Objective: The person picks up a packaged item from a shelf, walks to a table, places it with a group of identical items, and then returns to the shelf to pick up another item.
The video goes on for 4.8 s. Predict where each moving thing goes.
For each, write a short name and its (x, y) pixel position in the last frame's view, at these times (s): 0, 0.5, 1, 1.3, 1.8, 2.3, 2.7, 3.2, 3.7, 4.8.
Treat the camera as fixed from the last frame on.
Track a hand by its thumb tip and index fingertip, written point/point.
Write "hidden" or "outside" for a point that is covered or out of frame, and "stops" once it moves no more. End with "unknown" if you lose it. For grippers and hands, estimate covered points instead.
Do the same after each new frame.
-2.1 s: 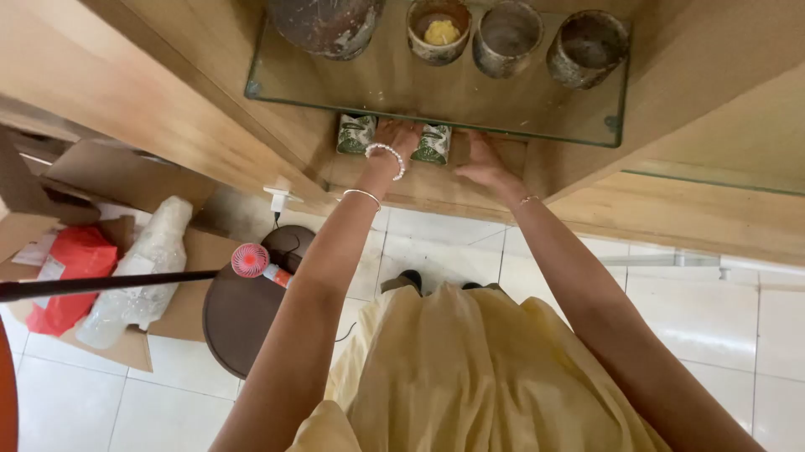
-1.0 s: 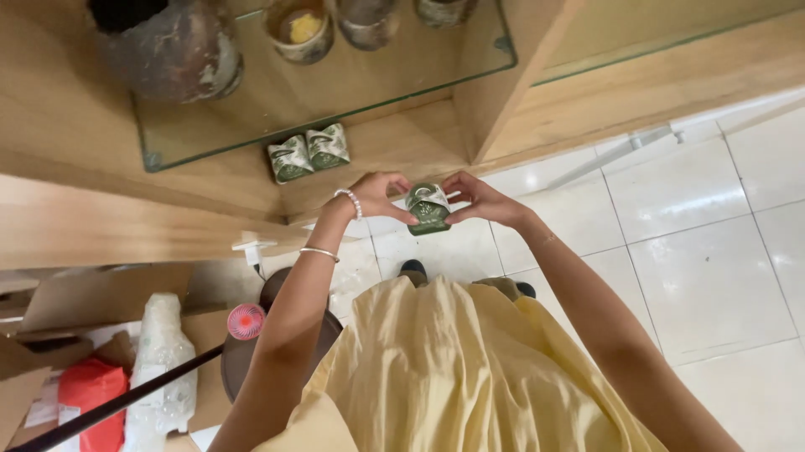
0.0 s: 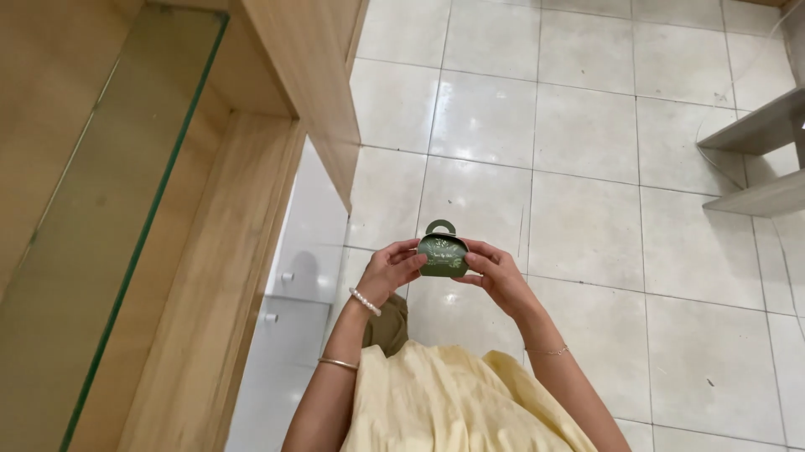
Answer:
green and white leaf-print gift box: (441, 254) (456, 79) outside outside outside outside outside outside outside outside
left hand: (421, 256)/(421, 242) (436, 68)/(440, 77) outside outside outside outside outside outside outside outside
right hand: (469, 254)/(456, 241) (479, 80)/(470, 83) outside outside outside outside outside outside outside outside

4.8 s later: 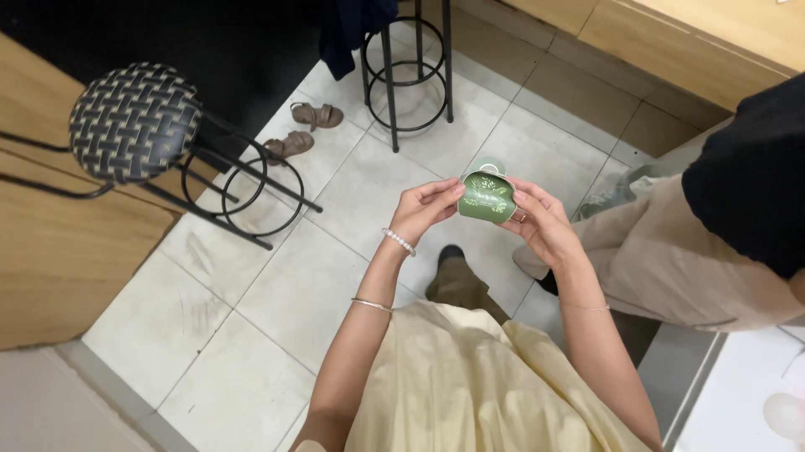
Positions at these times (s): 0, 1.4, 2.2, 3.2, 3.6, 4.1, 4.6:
green and white leaf-print gift box: (487, 197) outside outside outside outside hidden hidden
left hand: (456, 189)/(458, 182) outside outside outside outside (409, 87)/(399, 88) (405, 282)/(397, 287)
right hand: (519, 192)/(505, 180) outside outside outside outside (427, 29)/(420, 24) (346, 227)/(342, 234)

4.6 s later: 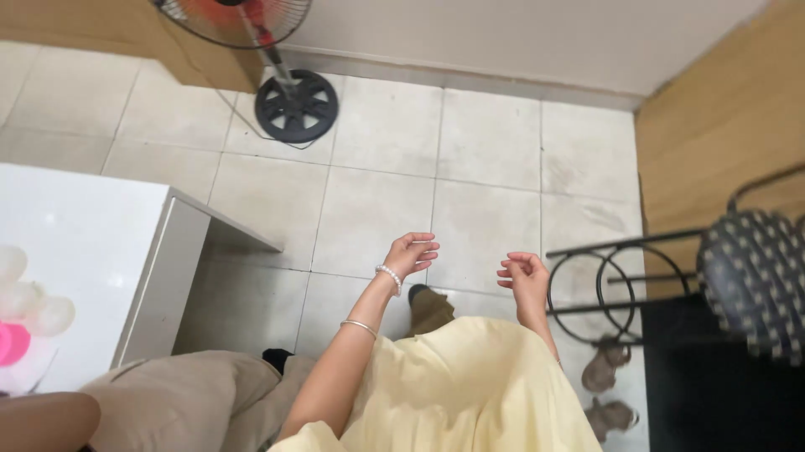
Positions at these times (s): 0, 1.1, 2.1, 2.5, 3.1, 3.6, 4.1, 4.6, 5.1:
left hand: (430, 244)/(433, 238) (181, 114)/(185, 113) outside outside outside outside outside outside outside
right hand: (511, 264)/(510, 256) (220, 72)/(216, 73) outside outside outside outside outside outside outside

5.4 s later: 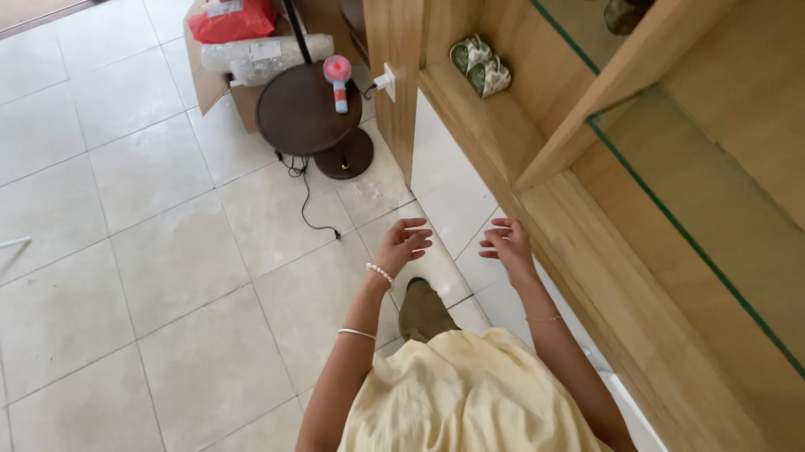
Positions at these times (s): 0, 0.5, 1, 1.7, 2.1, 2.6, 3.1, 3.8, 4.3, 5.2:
green and white leaf-print gift box: (489, 77) (489, 77) (489, 77) (486, 94) (477, 111) (504, 201) outside outside outside hidden
left hand: (423, 232)/(425, 223) (444, 99)/(447, 92) (468, 99)/(479, 76) (469, 123)/(481, 90) (474, 119)/(476, 118) (509, 208)/(520, 219) outside outside outside unknown
right hand: (488, 233)/(493, 223) (483, 122)/(506, 107) (481, 121)/(517, 96) (492, 114)/(504, 103) (479, 138)/(488, 135) (494, 238)/(513, 237) outside outside outside unknown

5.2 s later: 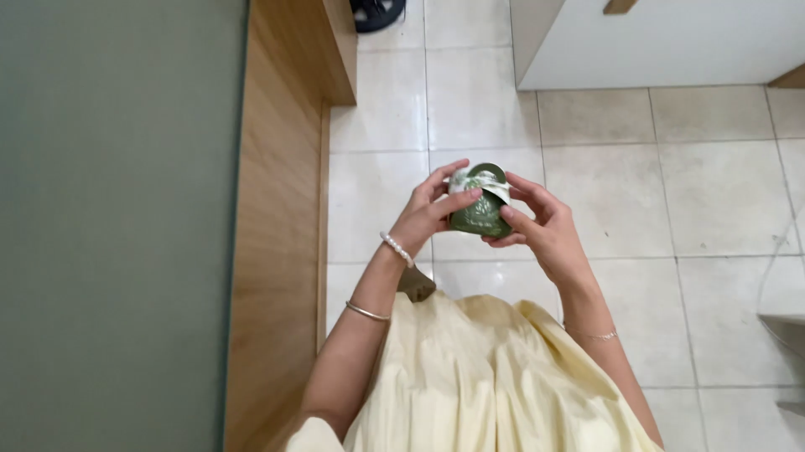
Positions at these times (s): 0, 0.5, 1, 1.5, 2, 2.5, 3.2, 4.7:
green and white leaf-print gift box: (479, 201) outside outside outside outside outside outside outside
left hand: (474, 187)/(469, 159) outside outside outside outside outside outside outside
right hand: (507, 206)/(506, 173) outside outside outside outside outside outside outside

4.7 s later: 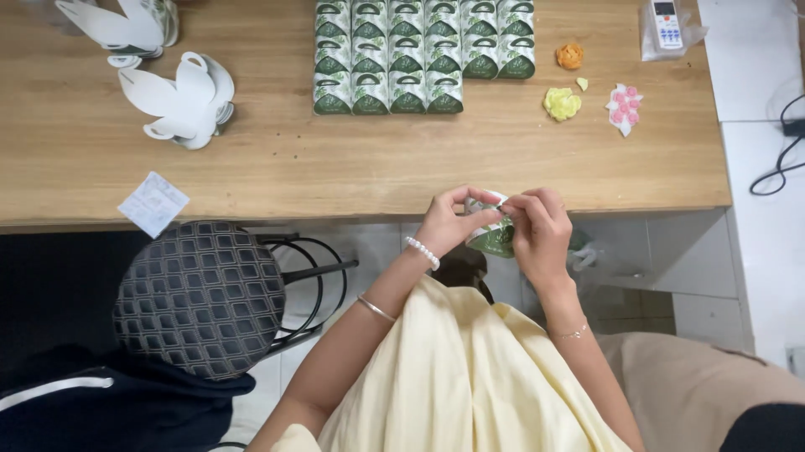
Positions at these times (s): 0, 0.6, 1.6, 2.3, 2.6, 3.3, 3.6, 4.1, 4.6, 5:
green and white leaf-print gift box: (492, 223) (491, 104) (480, 98) (484, 100) (484, 100) hidden hidden hidden hidden hidden
left hand: (496, 215)/(496, 204) (479, 144)/(474, 144) (483, 128)/(484, 130) (431, 198)/(433, 192) (379, 351)/(376, 335) outside outside outside outside outside
right hand: (513, 205)/(511, 203) (495, 97)/(497, 96) (480, 94)/(481, 91) (479, 142)/(477, 131) (401, 286)/(393, 283) outside outside outside outside outside

